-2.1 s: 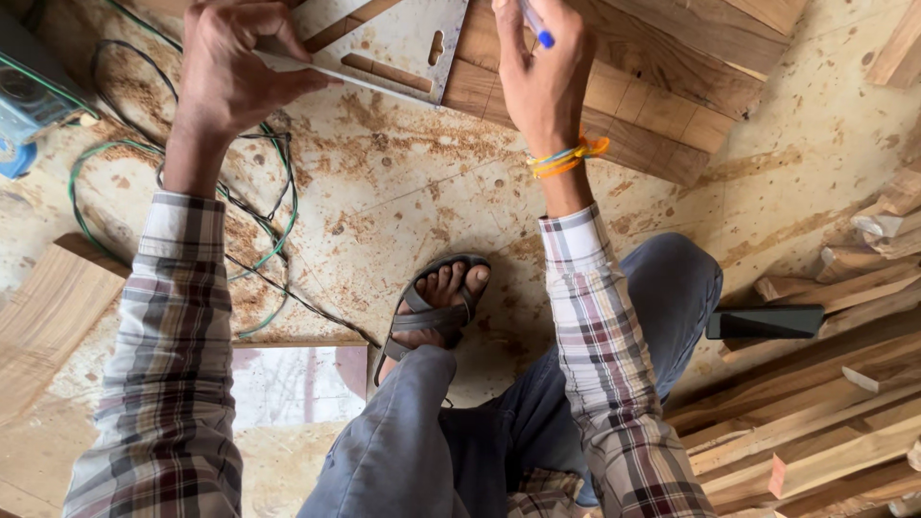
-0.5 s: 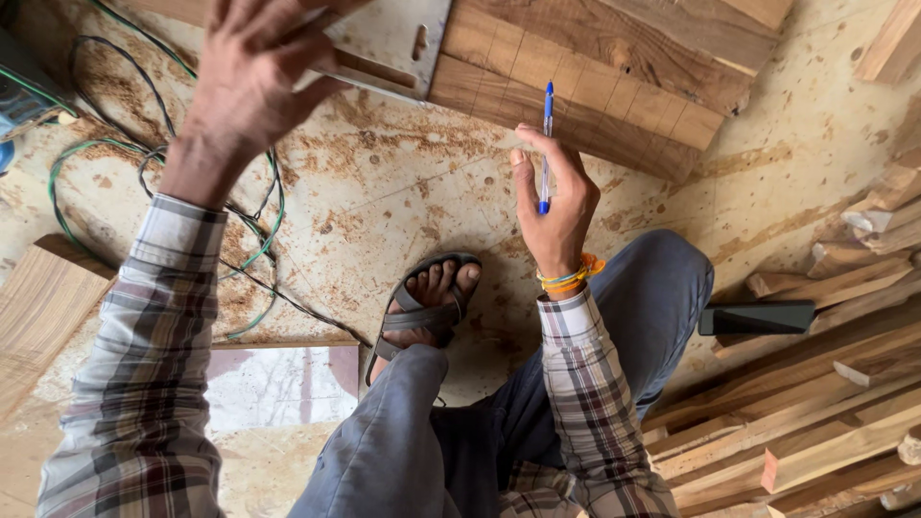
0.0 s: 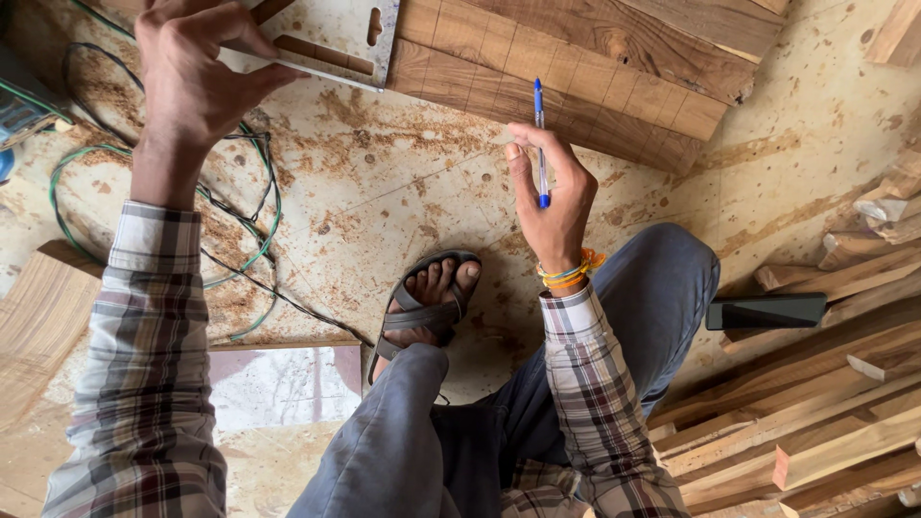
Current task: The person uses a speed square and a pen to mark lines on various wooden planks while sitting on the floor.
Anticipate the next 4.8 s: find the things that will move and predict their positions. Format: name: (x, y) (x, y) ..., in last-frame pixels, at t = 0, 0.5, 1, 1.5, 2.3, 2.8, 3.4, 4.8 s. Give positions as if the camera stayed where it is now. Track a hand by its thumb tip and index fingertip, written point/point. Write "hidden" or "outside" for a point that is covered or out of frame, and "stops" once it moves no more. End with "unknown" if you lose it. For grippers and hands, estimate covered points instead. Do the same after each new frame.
metal triangular speed square: (338, 20) (351, 22) (350, 22) (352, 21) (340, 9) (330, 12) (315, 9) (432, 128)
blue ballpoint pen: (541, 144) (540, 140) (537, 139) (534, 138) (516, 120) outside (426, 45) (508, 221)
left hand: (289, 63)/(265, 54) (305, 72)/(280, 61) (300, 74)/(281, 54) (302, 73)/(283, 53) (301, 66)/(281, 8) (306, 79)/(293, 8) (300, 78)/(284, 1) (449, 209)/(438, 189)
right hand: (511, 146)/(516, 130) (512, 144)/(515, 127) (507, 144)/(512, 126) (505, 145)/(509, 125) (512, 118)/(512, 73) outside (411, 23)/(407, 27) (480, 228)/(485, 215)

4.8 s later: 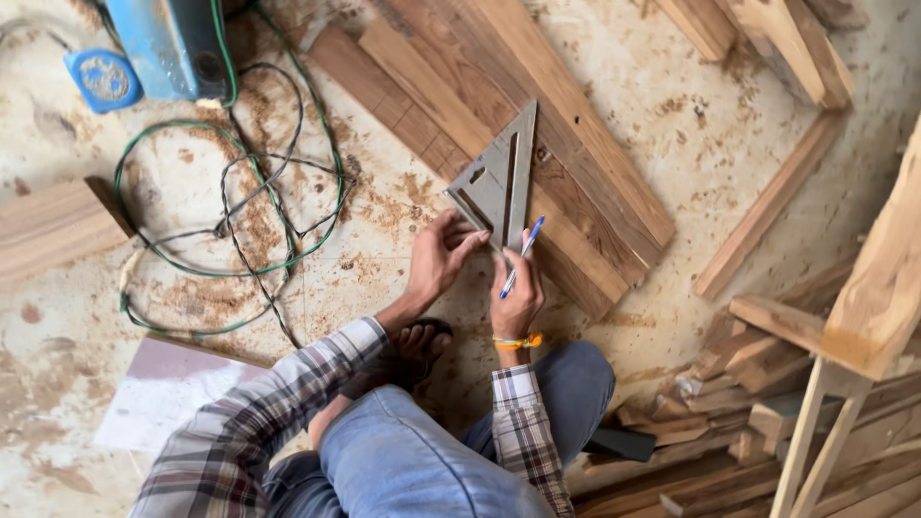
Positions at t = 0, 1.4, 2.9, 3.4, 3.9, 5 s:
blue ballpoint pen: (522, 258) (539, 257) (491, 135) (519, 108) (529, 89) (542, 247)
left hand: (480, 235)/(471, 220) (487, 248)/(477, 238) (507, 259)/(515, 226) (509, 257)/(517, 224) (510, 258)/(518, 223) (507, 250)/(513, 224)
right hand: (498, 256)/(508, 248) (506, 252)/(517, 251) (477, 133)/(480, 139) (501, 108)/(507, 110) (519, 79)/(518, 89) (523, 257)/(530, 250)

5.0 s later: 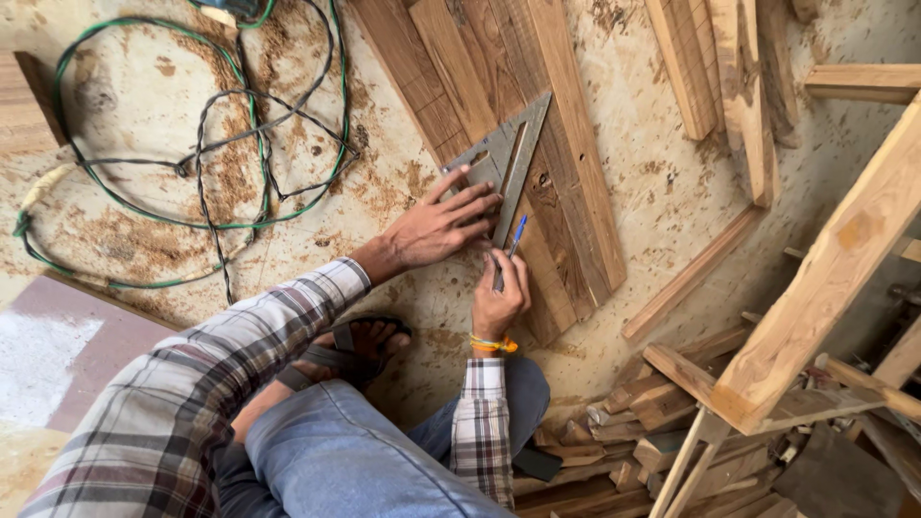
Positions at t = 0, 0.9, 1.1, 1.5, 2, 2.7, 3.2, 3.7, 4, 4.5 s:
metal triangular speed square: (501, 158) (498, 157) (497, 156) (494, 154) (497, 154) (494, 145) stops
blue ballpoint pen: (511, 250) (509, 246) (510, 246) (514, 241) (533, 117) (500, 82) (537, 64) (558, 43) (552, 52) (533, 207)
left hand: (477, 242)/(491, 218) (481, 238)/(487, 217) (482, 237)/(487, 217) (483, 236)/(501, 201) (488, 227)/(506, 195) (488, 221)/(505, 190) stops
right hand: (489, 255)/(498, 250) (489, 251)/(496, 244) (488, 251)/(495, 243) (484, 249)/(500, 240) (528, 113)/(521, 107) (496, 75)/(494, 82) (524, 57)/(522, 65) (556, 33)/(552, 43) (551, 40)/(544, 50) (516, 210)/(520, 194)

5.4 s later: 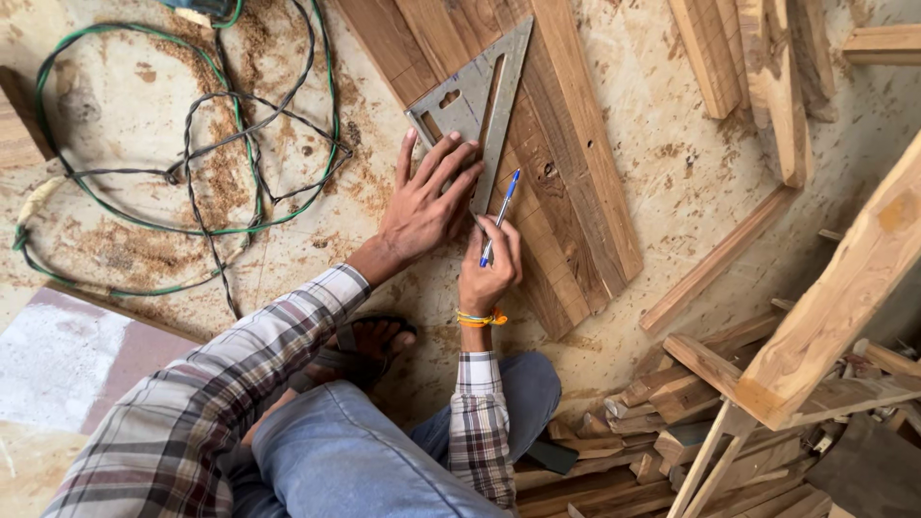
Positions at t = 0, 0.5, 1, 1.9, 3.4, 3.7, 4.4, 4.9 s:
blue ballpoint pen: (499, 219) (497, 218) (497, 217) (479, 38) outside outside (518, 187) (499, 217)
left hand: (467, 197)/(478, 162) (464, 196)/(478, 161) (464, 202)/(478, 158) (478, 182)/(488, 141) (471, 180)/(487, 138) (471, 180)/(487, 138) (469, 185)/(482, 139) (473, 189)/(480, 148)
right hand: (477, 226)/(484, 216) (474, 225)/(481, 215) (474, 222)/(480, 213) (472, 25)/(476, 30) outside outside (492, 200)/(503, 185) (481, 230)/(487, 222)

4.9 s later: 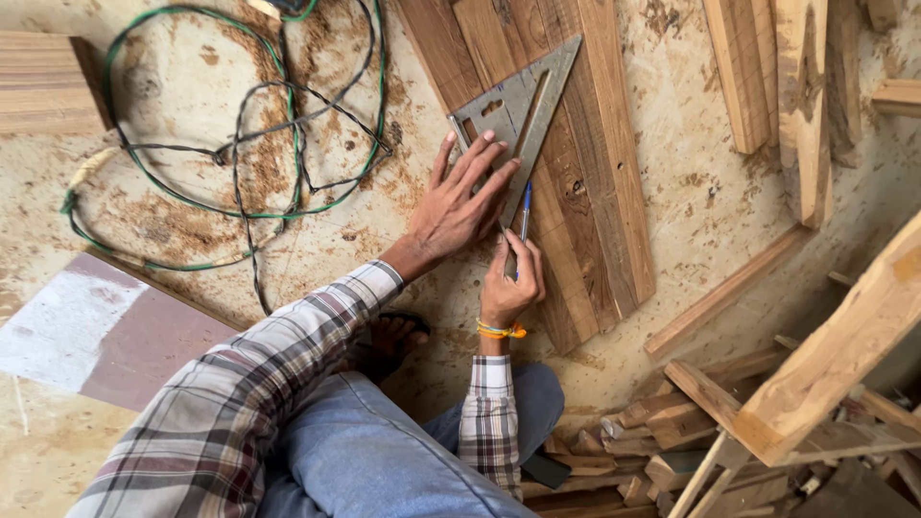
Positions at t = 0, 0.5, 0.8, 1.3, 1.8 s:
metal triangular speed square: (512, 119) (506, 102) (505, 100) (501, 102) (509, 98)

